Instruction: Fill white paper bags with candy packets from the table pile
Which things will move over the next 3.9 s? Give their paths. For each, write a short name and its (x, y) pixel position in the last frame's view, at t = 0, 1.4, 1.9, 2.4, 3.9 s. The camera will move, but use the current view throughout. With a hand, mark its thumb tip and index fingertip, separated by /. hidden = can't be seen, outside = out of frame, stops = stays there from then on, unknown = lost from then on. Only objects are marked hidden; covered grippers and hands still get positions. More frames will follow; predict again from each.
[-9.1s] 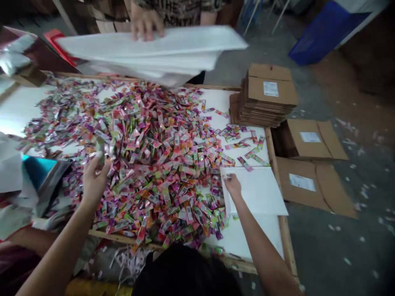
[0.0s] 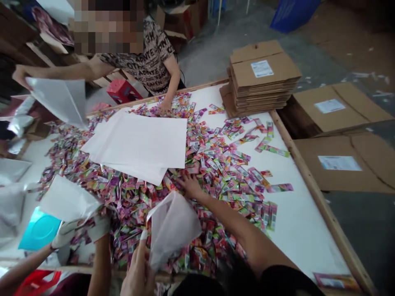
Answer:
white paper bag: hidden (199, 244) (197, 249) hidden (187, 249)
handful of candy packets: hidden (240, 180) (216, 209) (191, 239) (195, 254)
right hand: (185, 195)/(176, 179) (236, 209)/(236, 204) unknown

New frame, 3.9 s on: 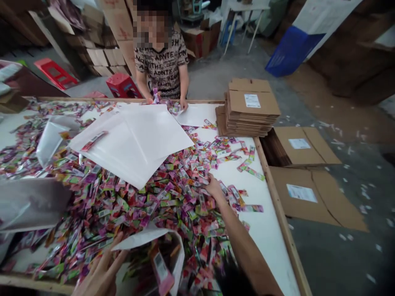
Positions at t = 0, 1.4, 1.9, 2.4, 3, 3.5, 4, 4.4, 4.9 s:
white paper bag: (154, 259) (158, 247) hidden hidden (47, 206) stops
white paper bag: hidden hidden (130, 152) (128, 150) (120, 199) outside outside outside outside
left hand: (112, 275)/(124, 242) outside/(113, 267) unknown
right hand: (204, 184)/(209, 172) (132, 284)/(121, 284) (185, 206)/(181, 200) (154, 161)/(159, 151) (131, 251)/(114, 244) (142, 259)/(145, 248) outside (145, 287)/(144, 280) (139, 239)/(144, 209)

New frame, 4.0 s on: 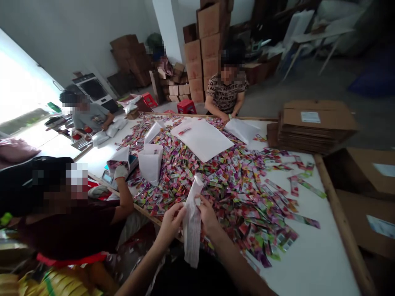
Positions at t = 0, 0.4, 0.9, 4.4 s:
white paper bag: (193, 220) (181, 207) (164, 213) (212, 198)
left hand: (187, 208)/(190, 207) (155, 205)/(156, 198) (156, 212)/(162, 214) (194, 210)/(200, 188)
right hand: (193, 200)/(190, 199) (208, 204)/(206, 203) (191, 201)/(197, 184) (228, 179)/(233, 168)

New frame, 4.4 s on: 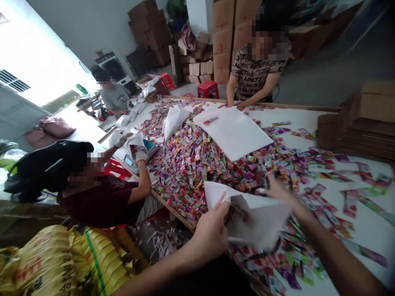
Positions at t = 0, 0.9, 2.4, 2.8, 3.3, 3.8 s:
white paper bag: (248, 216) (238, 207) (217, 206) (216, 210) (232, 202) (217, 208)
left hand: (220, 221)/(229, 197) (211, 214)/(218, 190) (198, 209)/(206, 188) (195, 207)/(199, 189) (206, 211)/(212, 189) (204, 216)/(208, 192)
right hand: (259, 183)/(266, 171) (282, 195)/(284, 182) (246, 182)/(247, 176) (250, 186)/(249, 184) (221, 206)/(221, 207) (228, 204)/(219, 203)

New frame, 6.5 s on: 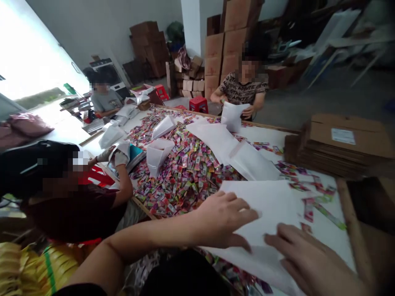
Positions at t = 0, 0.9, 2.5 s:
white paper bag: (262, 229) (153, 224) (237, 235)
left hand: (253, 250)/(256, 220) (148, 215)/(156, 206) (212, 227)/(219, 227)
right hand: (287, 253)/(269, 244) (223, 230)/(222, 214) (219, 224)/(219, 222)

